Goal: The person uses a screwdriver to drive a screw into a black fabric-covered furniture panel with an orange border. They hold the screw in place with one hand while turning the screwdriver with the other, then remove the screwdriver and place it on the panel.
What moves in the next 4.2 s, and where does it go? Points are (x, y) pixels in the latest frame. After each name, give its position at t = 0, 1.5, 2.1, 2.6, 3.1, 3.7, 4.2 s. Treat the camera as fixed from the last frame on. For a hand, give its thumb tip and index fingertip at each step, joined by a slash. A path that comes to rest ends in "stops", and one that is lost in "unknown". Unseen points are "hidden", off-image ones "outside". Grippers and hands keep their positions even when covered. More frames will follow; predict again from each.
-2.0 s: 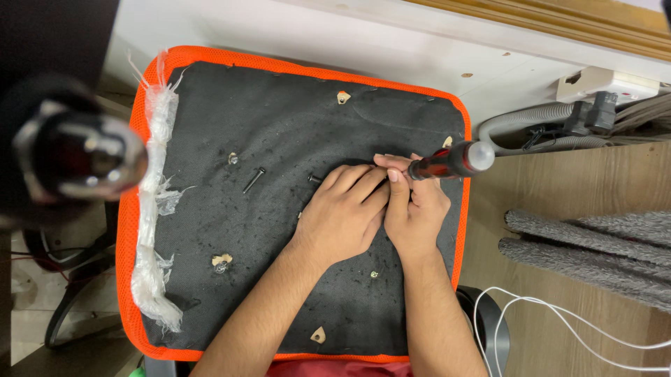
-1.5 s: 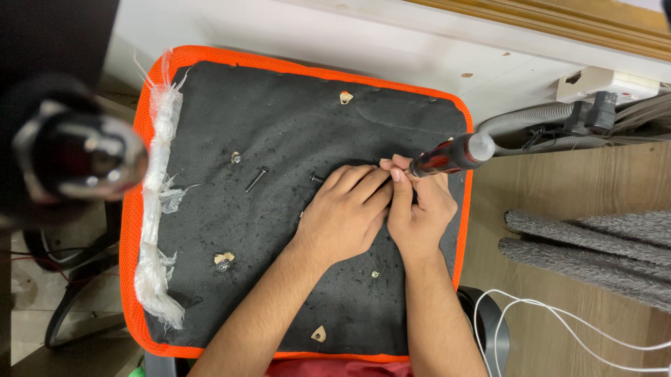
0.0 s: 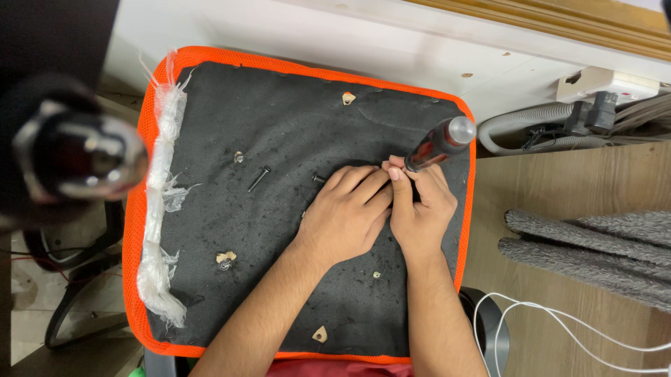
red and black screwdriver: (427, 152) (435, 155) (436, 149) (448, 159) (418, 154) (430, 149) (429, 156)

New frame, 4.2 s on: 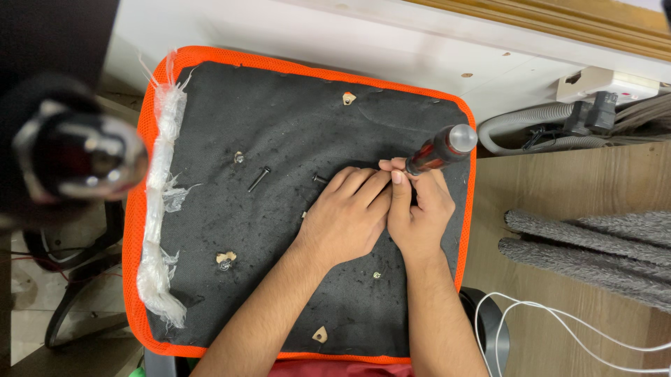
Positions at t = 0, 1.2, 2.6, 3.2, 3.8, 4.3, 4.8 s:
red and black screwdriver: (429, 156) (454, 155) (413, 152) (425, 158) (433, 167) (443, 179) (440, 170)
left hand: (386, 207)/(393, 183) (386, 206)/(393, 184) (385, 209)/(390, 184) (387, 209)/(392, 186) (388, 190)/(389, 172) (396, 178)/(400, 175) (396, 175)/(393, 175)

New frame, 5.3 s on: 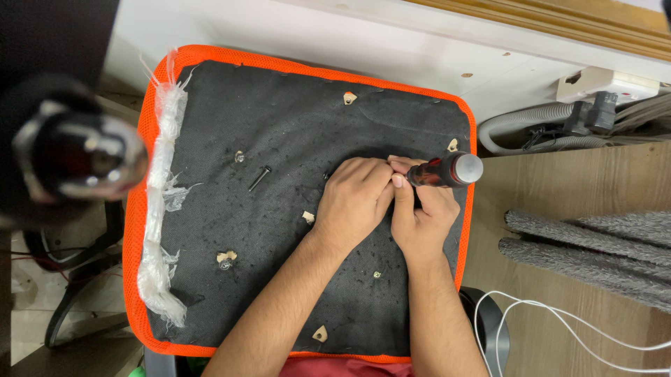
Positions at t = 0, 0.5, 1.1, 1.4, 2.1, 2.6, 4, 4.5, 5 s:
red and black screwdriver: (430, 173) (440, 167) (452, 183) (439, 187) (454, 169) (440, 177) (438, 192) (428, 174) (422, 169)
right hand: (396, 172)/(394, 166) (400, 170)/(397, 166) (406, 177)/(419, 163) (411, 184)/(442, 152) (429, 179)/(427, 160) (412, 186)/(430, 168) (412, 197)/(427, 166) (403, 174)/(413, 160) (399, 173)/(403, 170)

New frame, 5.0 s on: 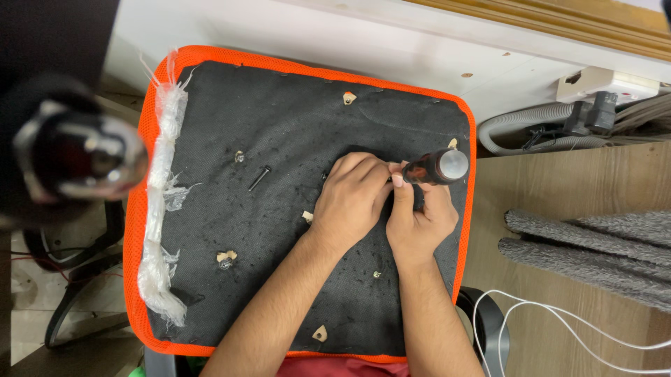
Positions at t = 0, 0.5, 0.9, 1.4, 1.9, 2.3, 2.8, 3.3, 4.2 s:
red and black screwdriver: (421, 170) (451, 168) (441, 172) (405, 157) (456, 190) (454, 204) (447, 205) (451, 204) (420, 185)
right hand: (398, 173)/(402, 170) (407, 170)/(407, 166) (402, 172)/(404, 166) (400, 175)/(401, 176) (414, 185)/(408, 180) (414, 181)/(418, 175) (405, 181)/(408, 174) (408, 179)/(410, 174) (387, 176)/(405, 177)

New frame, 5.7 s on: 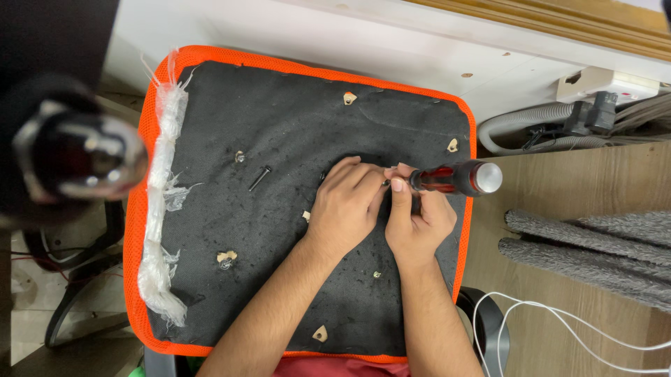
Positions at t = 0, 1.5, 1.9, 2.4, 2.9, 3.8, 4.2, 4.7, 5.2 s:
red and black screwdriver: (436, 179) (423, 174) (432, 183) (417, 174) (454, 196) (387, 179) (376, 177) (371, 150) (371, 150)
dark metal screw: (386, 183) (383, 184) (385, 182) (381, 186) (385, 180) (360, 176) (360, 175) hidden hidden
left hand: (383, 181)/(384, 178) (383, 182)/(383, 172) (383, 180)/(387, 169) (387, 187)/(388, 164) (380, 181)/(387, 155) (360, 180)/(371, 159) (361, 178)/(367, 159) (381, 191)/(385, 169) (367, 198)/(379, 176)
right hand: (397, 176)/(399, 174) (392, 178)/(396, 179) (394, 178)/(400, 174) (389, 179)/(395, 181) (405, 181)/(403, 178) (373, 179)/(398, 152) (370, 184)/(378, 172) (380, 181)/(384, 183) (389, 173)/(397, 188)

